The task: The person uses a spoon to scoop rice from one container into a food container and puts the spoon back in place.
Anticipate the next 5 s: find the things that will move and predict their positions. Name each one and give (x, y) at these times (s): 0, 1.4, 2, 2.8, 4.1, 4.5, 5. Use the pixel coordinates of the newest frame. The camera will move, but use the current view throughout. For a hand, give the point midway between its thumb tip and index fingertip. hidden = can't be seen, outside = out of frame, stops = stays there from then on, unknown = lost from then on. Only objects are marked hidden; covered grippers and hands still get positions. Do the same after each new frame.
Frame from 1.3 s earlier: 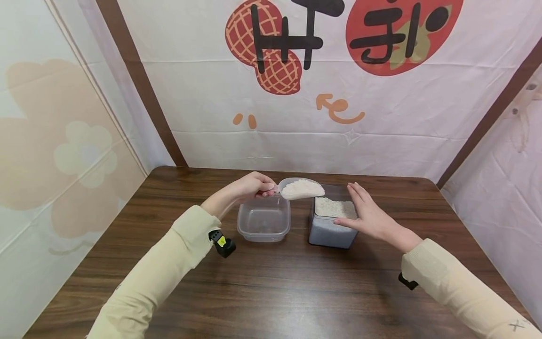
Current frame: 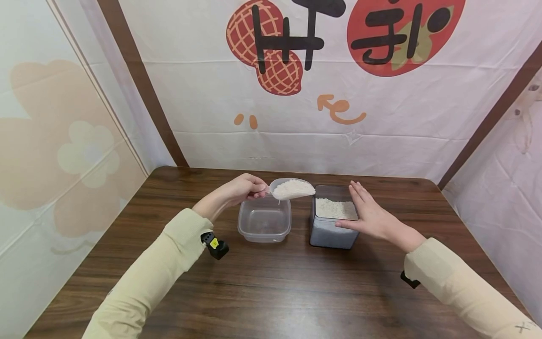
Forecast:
translucent plastic scoop: (291, 189) (267, 191) (263, 198) (261, 203) stops
left hand: (256, 189) (234, 192) (230, 198) (232, 203) stops

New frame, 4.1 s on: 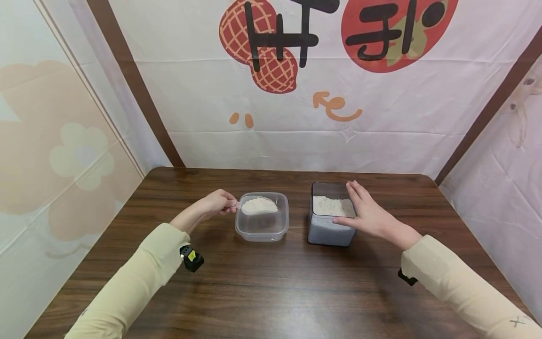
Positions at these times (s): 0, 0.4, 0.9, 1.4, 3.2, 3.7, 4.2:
translucent plastic scoop: (257, 205) (257, 206) (257, 206) (256, 205) (258, 201) (264, 196) (271, 188)
left hand: (226, 205) (227, 205) (227, 205) (226, 205) (230, 199) (235, 192) (241, 185)

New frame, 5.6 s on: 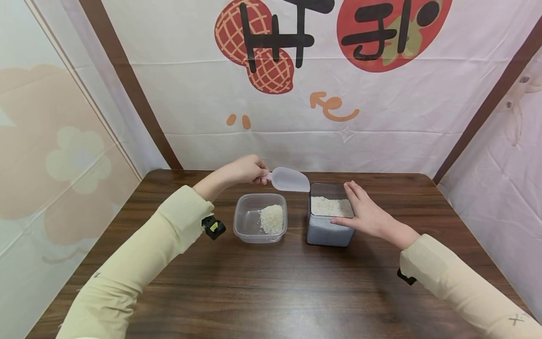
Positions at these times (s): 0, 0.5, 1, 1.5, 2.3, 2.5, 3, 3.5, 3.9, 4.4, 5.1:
translucent plastic scoop: (289, 180) (295, 178) (299, 180) (302, 181) (309, 180) (311, 181) (314, 183) (316, 186) (318, 189) (320, 192) (321, 196)
left hand: (257, 176) (264, 173) (270, 174) (275, 174) (291, 168) (295, 167) (302, 167) (308, 171) (313, 175) (315, 179) (318, 183)

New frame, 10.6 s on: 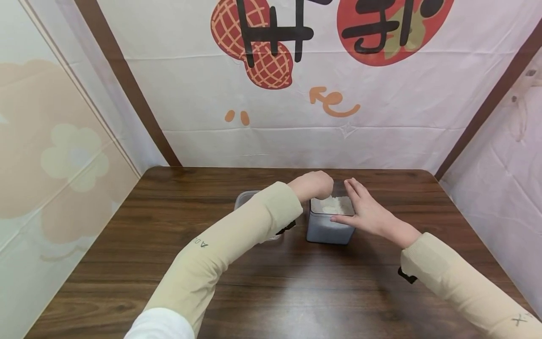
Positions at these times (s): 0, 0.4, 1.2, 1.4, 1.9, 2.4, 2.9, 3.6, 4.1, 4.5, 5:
left hand: (314, 195) (314, 196) (316, 195) (315, 196) (320, 199) (321, 201) (320, 199) (323, 206) (322, 204) (322, 202) (321, 199)

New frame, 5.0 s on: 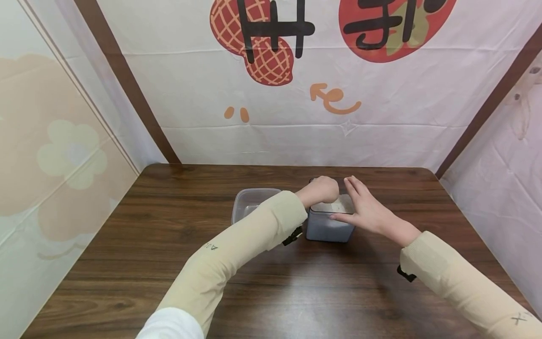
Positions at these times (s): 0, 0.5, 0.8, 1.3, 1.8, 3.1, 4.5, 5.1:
left hand: (321, 197) (322, 199) (322, 198) (321, 195) (319, 195) (311, 193) (305, 194) (303, 196)

